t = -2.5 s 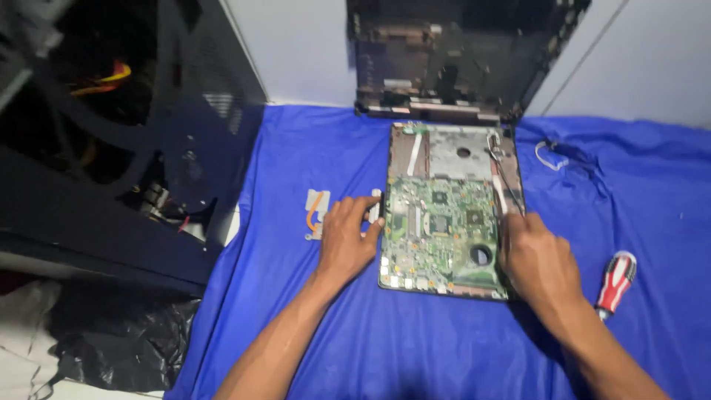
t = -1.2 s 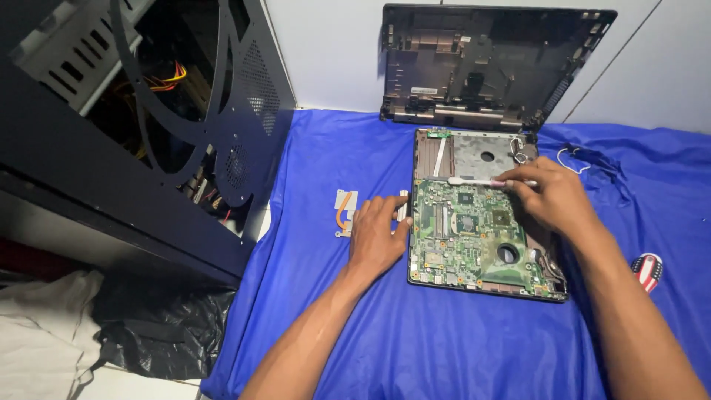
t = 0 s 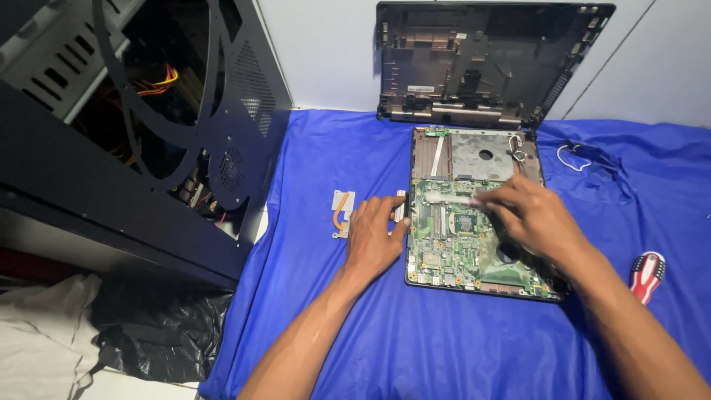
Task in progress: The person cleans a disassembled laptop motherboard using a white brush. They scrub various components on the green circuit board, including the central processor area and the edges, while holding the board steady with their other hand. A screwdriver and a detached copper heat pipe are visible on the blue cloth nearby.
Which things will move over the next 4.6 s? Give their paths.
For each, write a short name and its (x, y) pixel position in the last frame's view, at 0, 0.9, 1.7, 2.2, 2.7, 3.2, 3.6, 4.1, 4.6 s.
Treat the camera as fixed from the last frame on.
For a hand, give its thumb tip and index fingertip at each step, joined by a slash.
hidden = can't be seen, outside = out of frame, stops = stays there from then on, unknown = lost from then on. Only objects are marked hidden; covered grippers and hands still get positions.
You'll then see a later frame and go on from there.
white and pink toothbrush: (473, 201) (488, 212) (470, 240) (468, 251) (503, 250) (466, 257) (475, 244) (494, 263) (514, 245)
right hand: (488, 208)/(478, 200) (506, 224)/(494, 208) (487, 251)/(471, 239) (491, 258)/(472, 249) (527, 252)/(504, 244) (485, 262)/(468, 254) (490, 247)/(481, 243) (507, 263)/(494, 260) (535, 246)/(519, 243)

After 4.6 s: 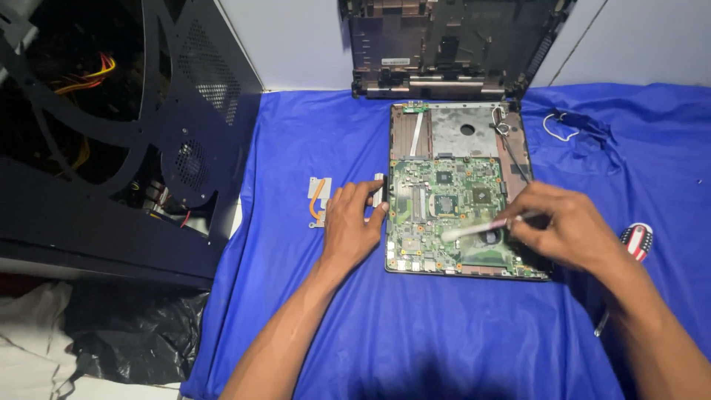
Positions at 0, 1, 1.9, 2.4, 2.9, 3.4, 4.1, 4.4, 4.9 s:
white and pink toothbrush: (495, 224) (463, 209) (461, 207) (445, 183) (467, 163) (538, 169) (553, 195) (528, 187) (511, 183)
left hand: (382, 205)/(381, 185) (383, 206)/(381, 185) (385, 209)/(381, 187) (385, 208)/(381, 186) (384, 205)/(380, 184) (383, 206)/(382, 186) (383, 206)/(382, 187) (383, 209)/(382, 185) (376, 219)/(369, 198)
right hand: (517, 224)/(501, 222) (473, 241)/(471, 227) (466, 240)/(465, 226) (457, 215)/(456, 201) (487, 176)/(471, 163) (561, 176)/(544, 165) (569, 197)/(558, 191) (548, 191)/(540, 184) (526, 191)/(524, 180)

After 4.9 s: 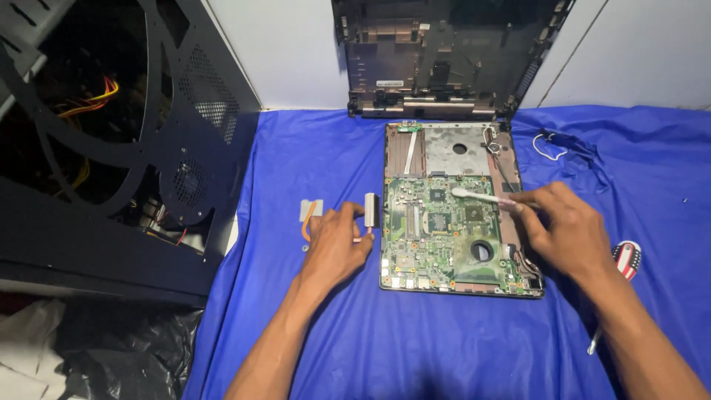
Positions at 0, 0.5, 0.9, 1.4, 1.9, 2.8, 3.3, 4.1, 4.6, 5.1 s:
white and pink toothbrush: (501, 201) (453, 230) (467, 215) (473, 210) (461, 226) (456, 219) (454, 226) (476, 209) (470, 219) (499, 215)
copper heat pipe with heatsink: (322, 229) (373, 240) (377, 241) (377, 239) (371, 237) (376, 239) (371, 237) (382, 243) (358, 227) (361, 227)
left hand: (370, 236)/(363, 215) (405, 246)/(398, 215) (403, 255)/(397, 220) (404, 252)/(397, 219) (395, 248)/(391, 215) (401, 251)/(397, 219) (394, 247)/(388, 215) (406, 256)/(404, 222) (401, 250)/(405, 217) (407, 248)/(407, 221)
right hand: (515, 209)/(513, 198) (469, 234)/(461, 225) (490, 223)/(480, 212) (494, 217)/(483, 206) (482, 230)/(472, 222) (477, 230)/(468, 220) (481, 234)/(468, 223) (503, 219)/(488, 207) (501, 232)/(488, 217) (516, 221)/(502, 211)

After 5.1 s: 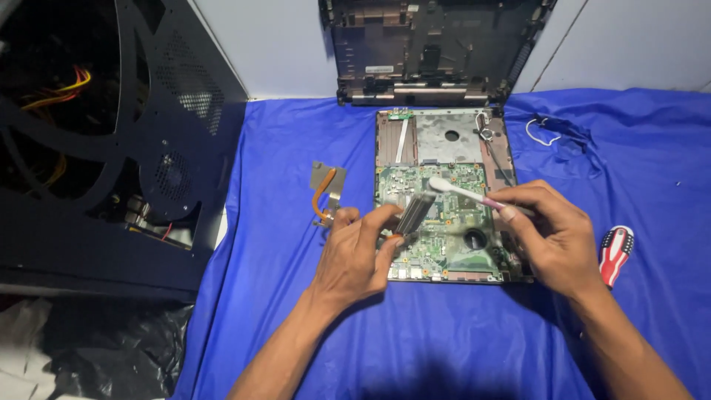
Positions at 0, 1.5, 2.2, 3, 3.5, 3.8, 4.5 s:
white and pink toothbrush: (489, 202) (526, 206) (501, 184) (481, 200) (439, 210) (428, 201) (427, 195)
copper heat pipe with heatsink: (349, 218) (438, 202) (422, 201) (326, 186) (330, 184) stops
left hand: (397, 238)/(395, 210) (420, 242)/(445, 234) (377, 216)/(405, 225) (334, 197)/(328, 193) (347, 207)/(324, 194) (351, 207)/(326, 196) (392, 221)/(375, 186)
right hand: (506, 208)/(492, 198) (476, 211)/(473, 235) (527, 186)/(514, 181) (498, 211)/(493, 200) (443, 245)/(442, 216) (433, 234)/(432, 207) (437, 219)/(435, 209)

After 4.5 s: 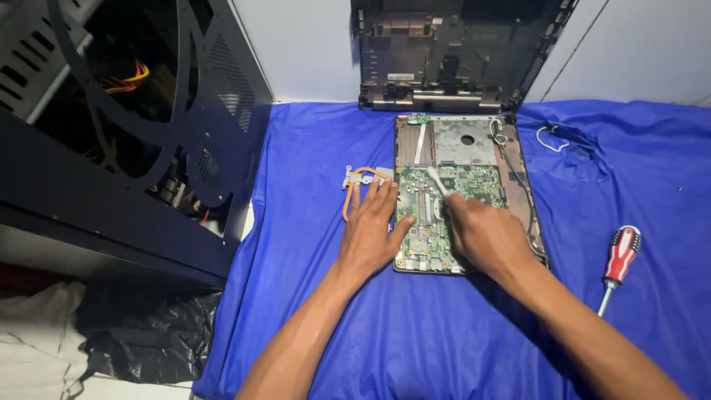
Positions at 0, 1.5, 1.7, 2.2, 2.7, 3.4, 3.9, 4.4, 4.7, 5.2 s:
white and pink toothbrush: (447, 196) (514, 183) (531, 179) (541, 178) (552, 188) (541, 194) (543, 208) (509, 215) (505, 215) (484, 232)
right hand: (457, 218)/(454, 208) (543, 190)/(520, 182) (553, 188)/(536, 174) (565, 186)/(546, 175) (576, 194)/(559, 184) (556, 199)/(548, 191) (565, 211)/(548, 204) (529, 215)/(510, 213) (525, 212)/(509, 214) (501, 231)/(488, 231)

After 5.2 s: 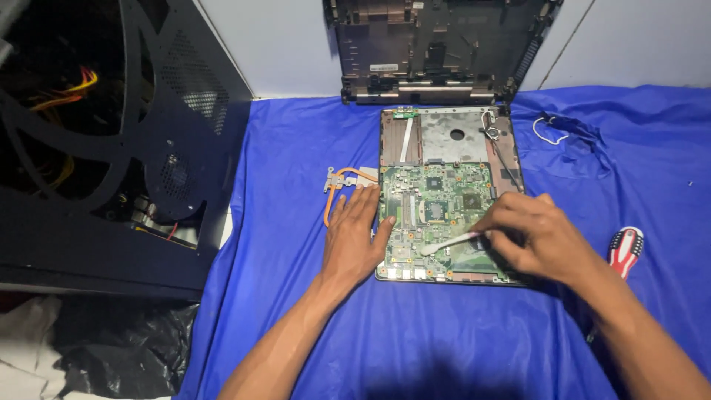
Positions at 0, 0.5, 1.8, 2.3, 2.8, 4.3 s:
white and pink toothbrush: (471, 236) (475, 246) (437, 248) (431, 235) (431, 237) (489, 228)
right hand: (490, 234)/(475, 234) (475, 237)/(499, 242) (438, 237)/(455, 239) (437, 226)/(453, 228) (432, 230)/(445, 232) (499, 226)/(500, 225)

